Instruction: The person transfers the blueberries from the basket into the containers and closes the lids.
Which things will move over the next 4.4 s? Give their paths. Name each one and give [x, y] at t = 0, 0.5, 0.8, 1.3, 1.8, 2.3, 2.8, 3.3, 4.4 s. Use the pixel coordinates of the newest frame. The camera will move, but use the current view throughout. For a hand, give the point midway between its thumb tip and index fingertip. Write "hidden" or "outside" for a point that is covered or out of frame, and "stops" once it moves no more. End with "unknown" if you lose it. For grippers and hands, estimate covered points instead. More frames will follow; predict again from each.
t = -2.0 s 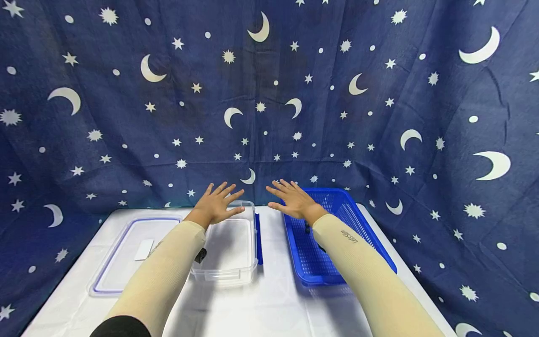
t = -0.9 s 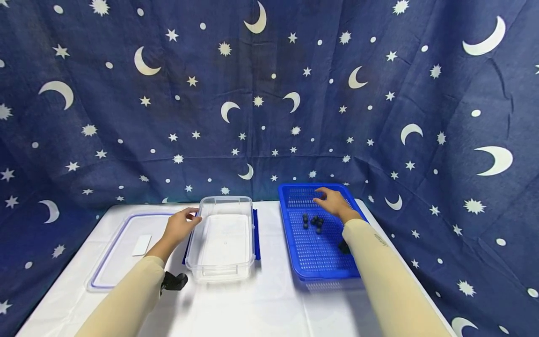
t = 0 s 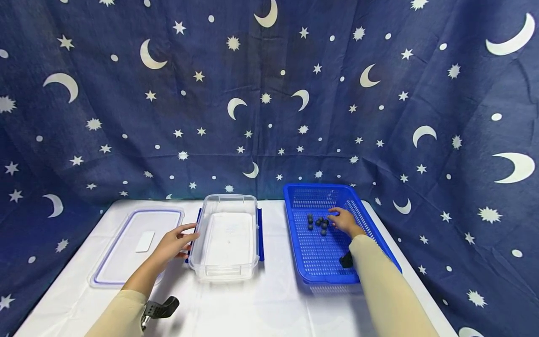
dark blueberry: [327, 222] [327, 222] [327, 223] [327, 221] [329, 219] [328, 215] [321, 210] [309, 205] [273, 198]
right hand: [332, 217] [331, 222] [330, 223] [329, 224] [332, 221] [330, 218] [322, 213] [310, 207] [273, 199]

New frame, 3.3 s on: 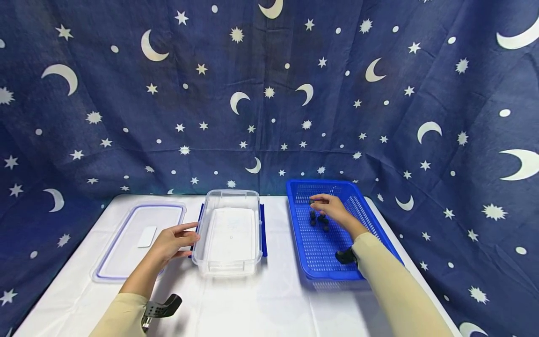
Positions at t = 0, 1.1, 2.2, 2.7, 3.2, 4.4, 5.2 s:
dark blueberry: [312, 201] [277, 194] [244, 195] [233, 196] [225, 201] [220, 215] [213, 221]
right hand: [313, 203] [276, 195] [244, 197] [233, 197] [224, 203] [221, 219] [282, 164]

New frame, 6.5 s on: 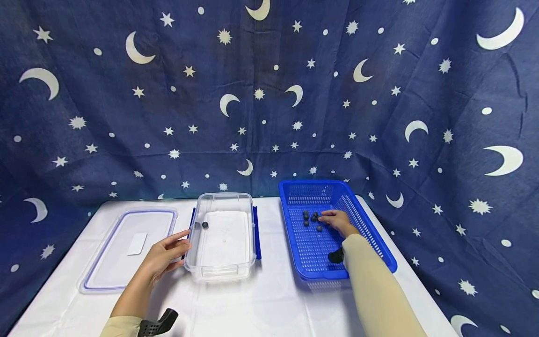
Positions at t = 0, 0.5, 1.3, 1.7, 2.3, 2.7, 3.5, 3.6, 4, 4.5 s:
dark blueberry: [320, 219] [320, 221] [320, 219] [320, 214] [310, 203] [301, 199] [282, 194] [279, 194] [267, 191] [250, 187]
right hand: [323, 218] [322, 220] [322, 219] [322, 213] [311, 203] [302, 200] [283, 194] [280, 194] [267, 191] [251, 188]

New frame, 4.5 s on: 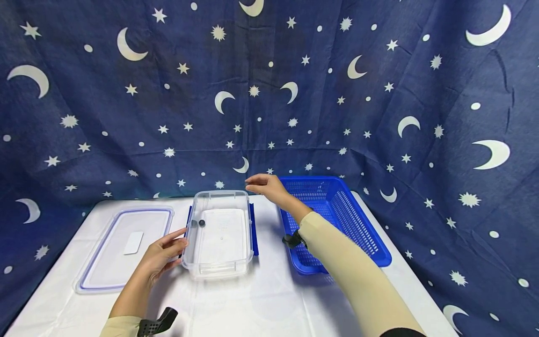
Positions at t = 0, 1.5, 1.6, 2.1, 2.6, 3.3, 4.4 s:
dark blueberry: [247, 184] [224, 191] [222, 192] [215, 201] [212, 211] [214, 222] [216, 224]
right hand: [247, 185] [223, 192] [222, 193] [215, 201] [212, 213] [214, 223] [286, 178]

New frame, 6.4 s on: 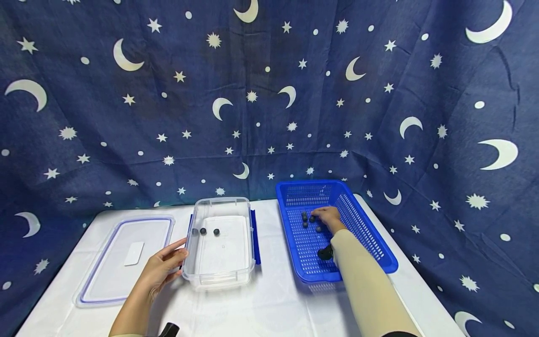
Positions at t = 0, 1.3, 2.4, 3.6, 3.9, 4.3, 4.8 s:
dark blueberry: [313, 215] [304, 200] [278, 197] [256, 195] [246, 195] [232, 200] [224, 200]
right hand: [315, 214] [307, 199] [279, 197] [257, 195] [247, 196] [232, 200] [224, 201]

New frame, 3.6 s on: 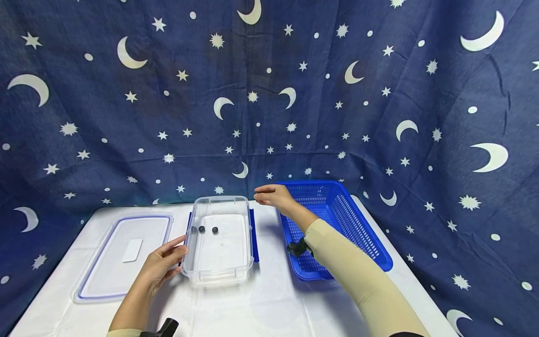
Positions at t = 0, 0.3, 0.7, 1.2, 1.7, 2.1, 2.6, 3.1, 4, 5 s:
dark blueberry: [256, 194] [246, 194] [232, 198] [224, 199] [219, 206] [218, 212] [220, 218] [221, 222] [209, 223] [209, 223]
right hand: [256, 194] [246, 195] [232, 199] [223, 199] [218, 207] [217, 213] [218, 221] [220, 225] [261, 177] [312, 207]

